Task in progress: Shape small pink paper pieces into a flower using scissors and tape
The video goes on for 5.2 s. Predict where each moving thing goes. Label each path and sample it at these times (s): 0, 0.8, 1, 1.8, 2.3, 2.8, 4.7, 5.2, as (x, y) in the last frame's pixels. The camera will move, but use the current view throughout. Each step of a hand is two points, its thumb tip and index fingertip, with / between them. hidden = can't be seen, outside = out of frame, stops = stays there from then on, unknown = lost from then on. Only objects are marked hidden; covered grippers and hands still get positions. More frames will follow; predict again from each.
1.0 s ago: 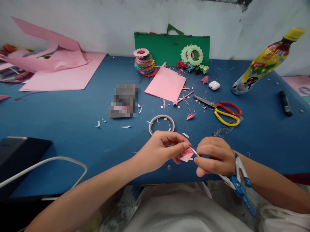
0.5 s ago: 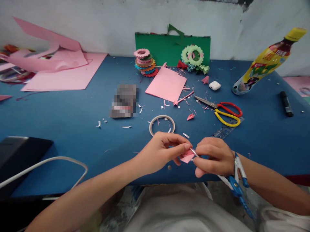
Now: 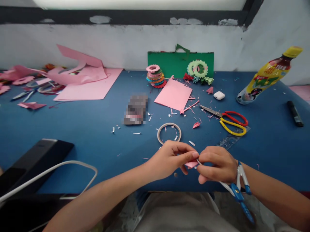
pink folded paper flower: (192, 164) (191, 162) (193, 163) (191, 151) (191, 153) (192, 150) (198, 138) (198, 144)
blue and silver drawing compass: (237, 192) (233, 191) (239, 191) (228, 165) (230, 167) (224, 169) (236, 151) (241, 156)
left hand: (202, 156)/(200, 161) (198, 155)/(200, 155) (199, 156)/(200, 155) (191, 153)/(197, 148) (190, 151)/(195, 149) (189, 151)/(193, 149) unknown
right hand: (199, 182)/(199, 172) (198, 179)/(198, 169) (203, 181)/(200, 169) (196, 155)/(207, 154) (197, 152)/(211, 154) (197, 152)/(210, 157) (206, 138)/(218, 141) (208, 145)/(218, 146)

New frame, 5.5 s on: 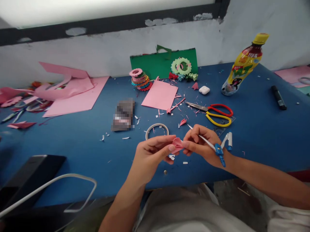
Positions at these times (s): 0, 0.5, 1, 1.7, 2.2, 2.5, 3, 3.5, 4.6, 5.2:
blue and silver drawing compass: (219, 150) (229, 128) (213, 118) (193, 132) stops
roll of thin white tape: (157, 133) (157, 133) (157, 133) (156, 128) (154, 122) (151, 122) (151, 123) (151, 124) (153, 126) (153, 126)
red and yellow scissors: (212, 113) (212, 113) (212, 113) (211, 112) (212, 103) (201, 107) (195, 119) (202, 113) (194, 122) (192, 126)
left hand: (175, 146)/(175, 137) (182, 146)/(183, 138) (160, 132)/(160, 123) (158, 141)/(167, 136) (151, 129)/(157, 127) (147, 121)/(148, 117) (152, 126)/(150, 118) (153, 126)/(152, 119) (155, 128)/(154, 123) (156, 128)/(154, 125)
right hand: (183, 146)/(197, 143) (204, 113)/(198, 122) (197, 114)/(199, 130) (208, 115)/(215, 117) (216, 105)/(219, 101) (202, 117)/(202, 105) (193, 128)/(197, 117) (199, 120)/(206, 114) (191, 130)/(197, 122) (191, 132)/(195, 123)

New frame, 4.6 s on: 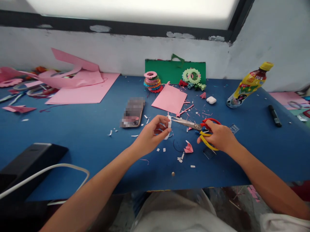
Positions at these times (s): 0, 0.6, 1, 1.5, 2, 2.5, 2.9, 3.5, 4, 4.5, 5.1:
roll of thin white tape: (168, 127) (168, 126) (170, 128) (170, 128) (169, 123) (171, 134) (170, 141) stops
red and yellow scissors: (201, 128) (199, 131) (199, 131) (200, 131) (205, 125) (213, 115) (202, 121) (199, 123) (202, 120) (204, 118) (209, 124)
small snippet of white tape: hidden hidden hidden hidden hidden hidden (167, 121) (167, 121) (174, 122) (172, 125) (183, 139)
left hand: (170, 129)/(169, 124) (171, 129)/(169, 126) (171, 130)/(171, 124) (172, 131)/(173, 126) (171, 134)/(174, 131) (171, 129)/(171, 128) (167, 125)/(168, 119) (167, 121)/(168, 122) (173, 128)/(173, 122) (169, 128)/(167, 129) (183, 139)/(183, 142)
right hand: (200, 135)/(205, 128) (199, 137)/(203, 130) (198, 137)/(203, 129) (198, 136)/(203, 128) (202, 129)/(210, 124) (213, 120)/(216, 113) (205, 127)/(206, 117) (202, 130)/(202, 120) (203, 126)/(205, 117) (206, 123)/(208, 114) (191, 145)/(190, 144)

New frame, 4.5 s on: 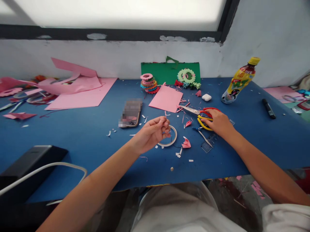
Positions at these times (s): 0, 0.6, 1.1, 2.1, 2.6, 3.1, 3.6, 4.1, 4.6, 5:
pink folded paper flower: (186, 143) (186, 143) (186, 143) (186, 143) (186, 143) (186, 143) (186, 143) (187, 142) (177, 135) (178, 135)
small snippet of white tape: (167, 119) (178, 132) (180, 134) (181, 133) (172, 124) (180, 129) (184, 127) (184, 137) (181, 132) (183, 130)
left hand: (164, 122)/(163, 123) (178, 131)/(178, 135) (180, 135)/(181, 138) (180, 133)/(182, 135) (173, 125)/(174, 124) (178, 131)/(180, 129) (181, 136)/(183, 124) (182, 141)/(184, 130) (183, 137)/(184, 130) (180, 137)/(183, 129)
right hand: (202, 119)/(204, 110) (186, 136)/(185, 136) (183, 136)/(183, 137) (183, 135)/(182, 137) (185, 130)/(184, 129) (183, 130)/(182, 128) (186, 129)/(185, 129) (189, 141)/(187, 138) (181, 134)/(184, 131) (184, 132)/(186, 130)

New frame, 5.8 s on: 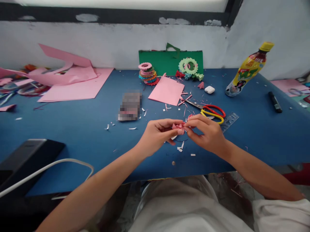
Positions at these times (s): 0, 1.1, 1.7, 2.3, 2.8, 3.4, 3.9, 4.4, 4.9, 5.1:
pink folded paper flower: (178, 128) (177, 127) (176, 126) (177, 129) (173, 131) (168, 126) (165, 120) (168, 115) (172, 117) (174, 121)
left hand: (183, 131)/(184, 122) (183, 129)/(184, 122) (182, 127)/(183, 120) (179, 124)/(180, 125) (178, 127)/(179, 123) (173, 120)/(173, 118) (171, 116)/(170, 113) (172, 117)/(172, 111) (175, 120)/(174, 113) (177, 122)/(175, 115)
right hand: (188, 130)/(184, 128) (187, 129)/(183, 124) (187, 129)/(180, 119) (190, 120)/(185, 119) (189, 127)/(184, 126) (202, 111)/(199, 110) (207, 115)/(211, 113) (210, 141)/(202, 132) unknown

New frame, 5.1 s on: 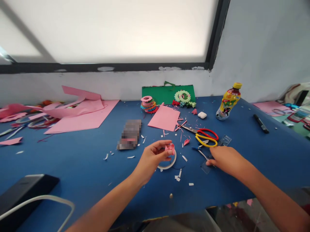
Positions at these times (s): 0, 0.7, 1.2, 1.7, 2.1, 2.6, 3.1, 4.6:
pink folded paper flower: (170, 150) (170, 148) (170, 151) (174, 155) (173, 156) (175, 159) (173, 158) (175, 156)
blue and silver drawing compass: (199, 150) (188, 137) (197, 127) (199, 134) (204, 137) (207, 137) (212, 137) (209, 162)
left hand: (174, 150)/(172, 142) (173, 151)/(173, 146) (174, 151)/(170, 146) (179, 159)/(174, 155) (177, 159)/(170, 157) (179, 163)/(173, 159) (177, 161)/(175, 153) (176, 155)/(180, 151)
right hand: (207, 160)/(210, 158) (200, 131)/(201, 139) (184, 136)/(183, 136) (179, 154)/(181, 143) (179, 160)/(182, 146) (181, 157)/(182, 145) (190, 146)/(186, 149) (187, 160)/(182, 159)

